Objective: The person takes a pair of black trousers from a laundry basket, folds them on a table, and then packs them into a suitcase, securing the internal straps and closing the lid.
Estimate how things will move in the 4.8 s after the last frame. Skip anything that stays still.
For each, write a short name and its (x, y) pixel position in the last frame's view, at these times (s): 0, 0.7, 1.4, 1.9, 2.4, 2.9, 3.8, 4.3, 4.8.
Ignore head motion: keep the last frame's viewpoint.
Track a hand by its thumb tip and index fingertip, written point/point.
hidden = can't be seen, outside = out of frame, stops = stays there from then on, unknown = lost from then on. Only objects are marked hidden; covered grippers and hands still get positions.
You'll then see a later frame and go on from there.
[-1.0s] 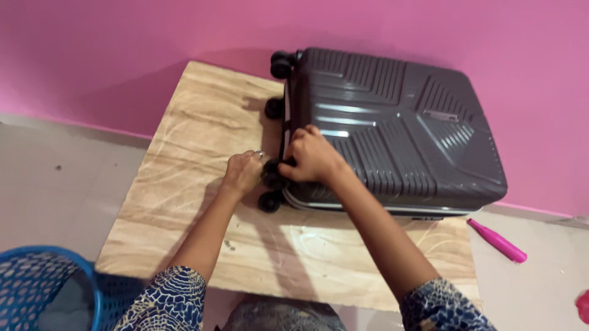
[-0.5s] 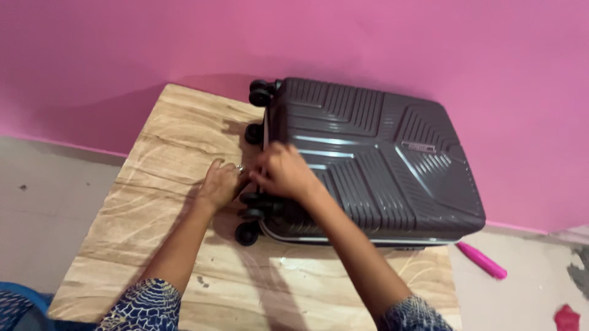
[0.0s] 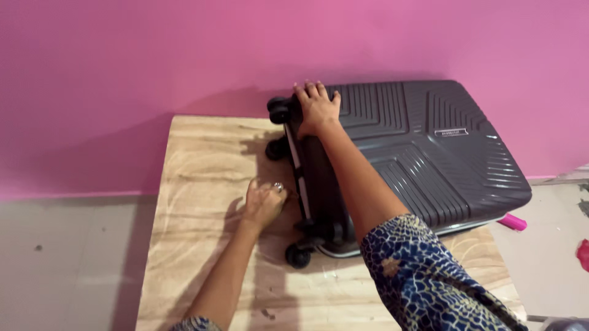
dark grey hard-shell suitcase: (405, 158) (397, 174) (416, 193) (415, 195) (411, 191) (409, 181) (411, 194) (413, 202) (430, 201)
left hand: (281, 196)/(283, 197) (282, 187)/(283, 189) (284, 169)/(291, 166) (292, 165)/(297, 162) (294, 192)/(281, 173) (372, 214)/(328, 195) (344, 218)/(311, 177) (326, 207)/(305, 190) (354, 254)/(316, 210)
right hand: (302, 138)/(293, 85) (314, 170)/(294, 127) (327, 199)/(310, 161) (324, 192)/(311, 159) (337, 155)/(349, 129) (464, 148)/(480, 130) (499, 192)/(528, 199) (462, 219)/(493, 206) (378, 267)/(387, 202)

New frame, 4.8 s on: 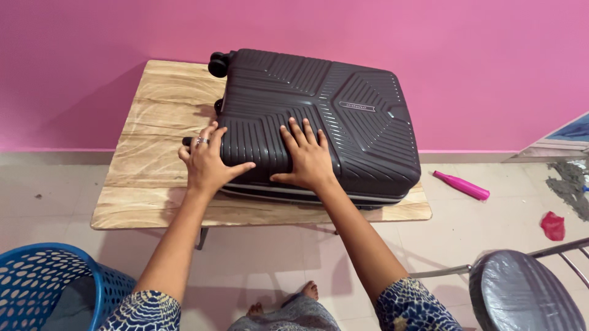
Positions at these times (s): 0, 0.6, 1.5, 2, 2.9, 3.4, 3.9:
left hand: (254, 168)/(224, 129) (269, 205)/(246, 164) (319, 202)/(302, 164) (316, 194)/(302, 165) (317, 173)/(302, 146) (317, 155)/(304, 135) (314, 153)/(303, 131)
right hand: (274, 180)/(284, 126) (289, 197)/(290, 151) (335, 194)/(354, 165) (337, 191)/(354, 166) (337, 161)/(346, 140) (338, 160)/(348, 138) (337, 158)/(349, 134)

